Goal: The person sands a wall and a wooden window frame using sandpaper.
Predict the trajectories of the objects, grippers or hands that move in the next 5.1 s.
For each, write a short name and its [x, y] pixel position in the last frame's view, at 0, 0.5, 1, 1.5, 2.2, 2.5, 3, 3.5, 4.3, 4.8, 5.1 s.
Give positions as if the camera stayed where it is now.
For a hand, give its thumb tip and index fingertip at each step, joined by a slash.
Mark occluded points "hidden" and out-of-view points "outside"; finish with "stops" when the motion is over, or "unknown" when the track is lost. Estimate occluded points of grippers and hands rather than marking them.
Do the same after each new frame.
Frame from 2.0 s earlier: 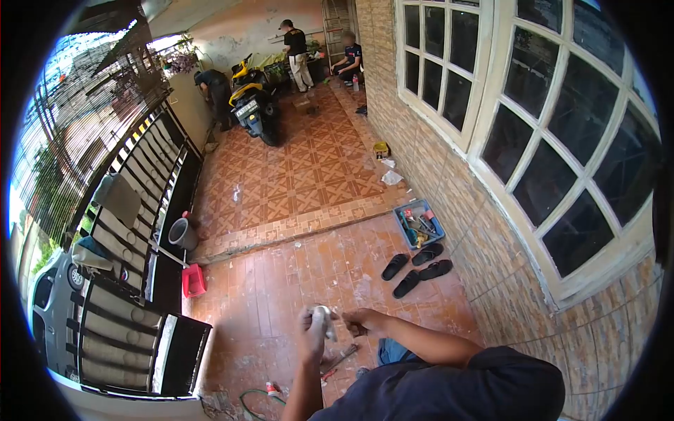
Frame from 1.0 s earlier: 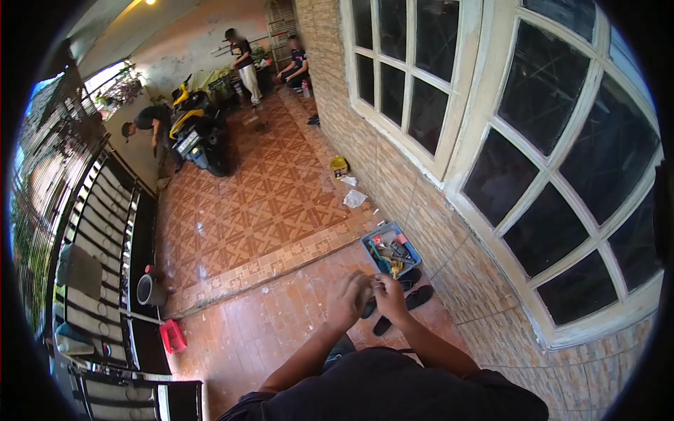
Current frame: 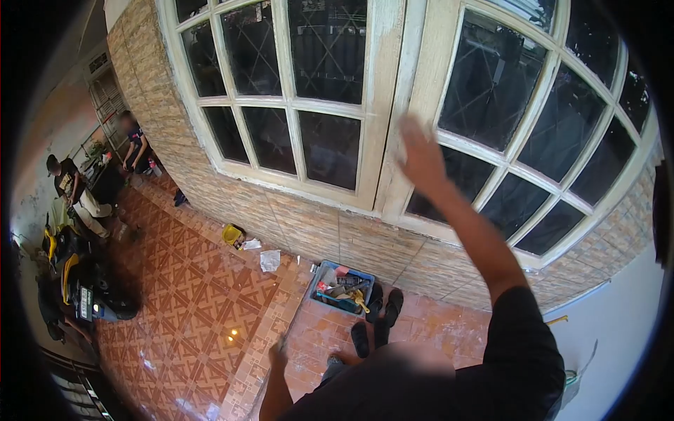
folded piece of sandpaper: [281, 342] [271, 296] [264, 245] [283, 261] [347, 98] [435, 61] [439, 55] [435, 64] [437, 74] [442, 42] [439, 55]
left hand: [286, 348]/[283, 342] [301, 407]/[293, 403] [267, 247]/[265, 244] [284, 262]/[285, 255] [340, 112]/[347, 97] [414, 59]/[438, 54] [419, 60]/[440, 57] [417, 65]/[438, 62] [421, 65]/[442, 63] [423, 53]/[446, 53] [421, 59]/[442, 58]
right hand: [399, 159]/[402, 126] [416, 120]/[417, 90] [415, 118]/[420, 89] [402, 71]/[425, 51] [392, 238]/[412, 217] [408, 161]/[431, 135] unknown

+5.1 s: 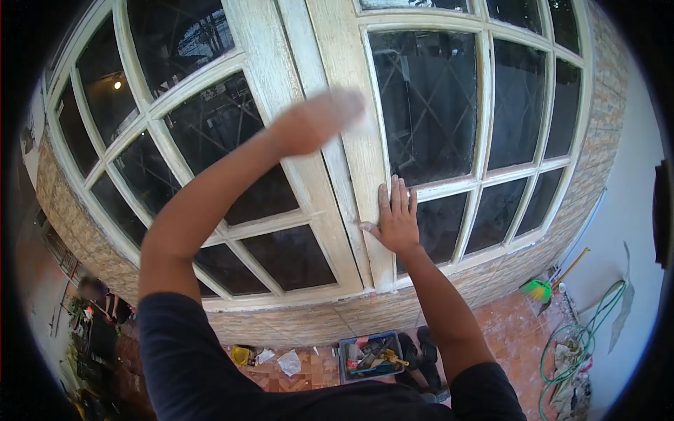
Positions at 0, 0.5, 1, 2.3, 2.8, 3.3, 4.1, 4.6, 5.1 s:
folded piece of sandpaper: [355, 112] [358, 152] [344, 104] [330, 26] [356, 171] [311, 342] [311, 295] [269, 76] [260, 40]
left hand: [337, 128]/[361, 113] [334, 152]/[358, 136] [324, 134]/[347, 114] [310, 51]/[334, 32] [341, 185]/[357, 168] [306, 344]/[307, 338] [305, 355]/[299, 347] outside [321, 392]/[320, 393]

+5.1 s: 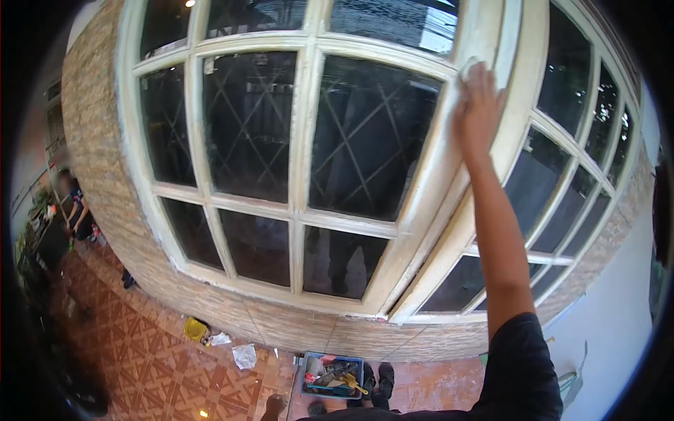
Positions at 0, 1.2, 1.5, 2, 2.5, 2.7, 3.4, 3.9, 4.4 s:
folded piece of sandpaper: [471, 72] [460, 94] [460, 81] [458, 93] [443, 148] [466, 73] [439, 141] [467, 87] [463, 158]
left hand: [287, 400]/[284, 400] [285, 377]/[282, 378] [285, 380]/[282, 381] [286, 385]/[283, 385] [285, 392]/[282, 391] [284, 394]/[281, 393] [280, 413]/[277, 412] stops
right hand: [467, 103]/[470, 71] [466, 111]/[463, 84] [469, 91]/[470, 67] [468, 109]/[459, 80] [454, 162]/[448, 131] [467, 106]/[466, 75] [441, 160]/[443, 130] [465, 119]/[466, 88] [452, 183]/[457, 156]

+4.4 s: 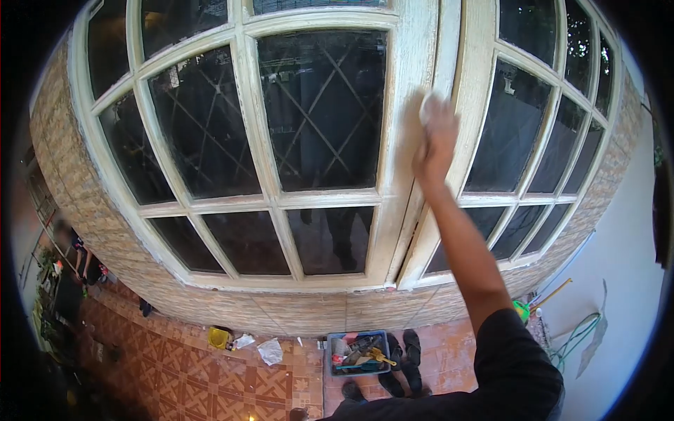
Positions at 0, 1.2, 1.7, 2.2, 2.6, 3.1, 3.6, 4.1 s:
folded piece of sandpaper: [429, 106] [390, 375] [305, 394] [229, 370] [255, 351] [347, 339] [410, 207] [404, 182]
left hand: [310, 405]/[307, 406] [262, 415]/outside [304, 407]/[307, 400] [231, 379]/[234, 376] [250, 367]/[257, 367] [170, 172]/[153, 149] [182, 164]/[162, 148] [183, 168]/[165, 151]
right hand: [424, 134]/[420, 105] [387, 380]/[380, 370] [304, 396]/[307, 381] [228, 371]/[230, 369] [256, 354]/[259, 348] [349, 335]/[355, 331] [403, 207]/[416, 198] [396, 185]/[411, 175]

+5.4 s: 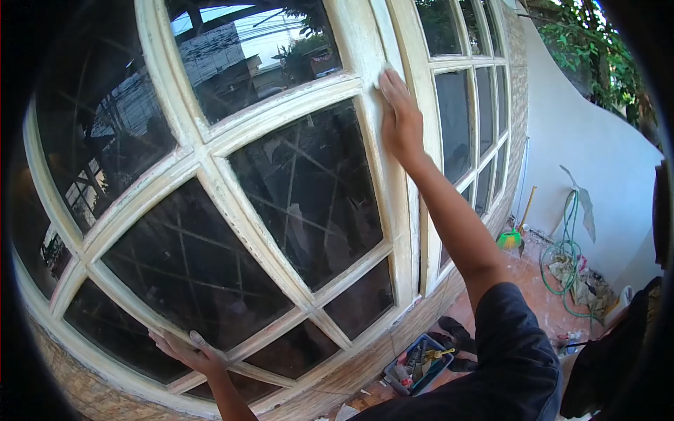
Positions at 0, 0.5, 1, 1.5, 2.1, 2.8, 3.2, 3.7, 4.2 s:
folded piece of sandpaper: [384, 79] [393, 124] [394, 143] [373, 83] [373, 61] [366, 81] [353, 82] [397, 87] [388, 141]
right hand: [391, 98]/[382, 76] [397, 143]/[388, 122] [394, 158]/[389, 135] [384, 108]/[371, 87] [376, 87]/[368, 63] [371, 103]/[366, 78] [355, 101]/[351, 92] [398, 104]/[389, 88] [392, 155]/[386, 133]

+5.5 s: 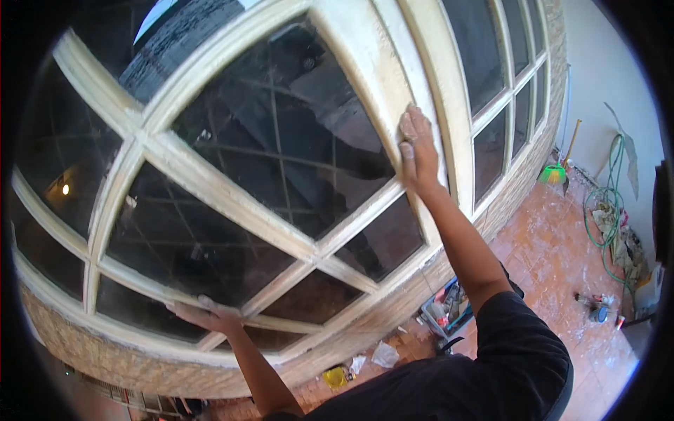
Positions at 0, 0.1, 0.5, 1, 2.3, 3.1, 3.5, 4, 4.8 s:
folded piece of sandpaper: [405, 126] [414, 151] [426, 279] [321, 341] [95, 327] [90, 321] [116, 332] [133, 336] [100, 324]
left hand: [199, 298]/[172, 302] [201, 298]/[173, 301] [266, 325]/[234, 325] [326, 348]/[316, 337] [106, 320]/[90, 325] [112, 319]/[91, 321] [134, 328]/[111, 328] [148, 334]/[130, 330] [112, 333]/[100, 324]
right hand: [405, 143]/[403, 117] [411, 163]/[411, 141] [424, 276]/[421, 267] [320, 333]/[319, 332] [212, 316]/[198, 297] [212, 316]/[196, 297] [215, 313]/[201, 293] [213, 317]/[199, 297] [212, 317]/[198, 298]

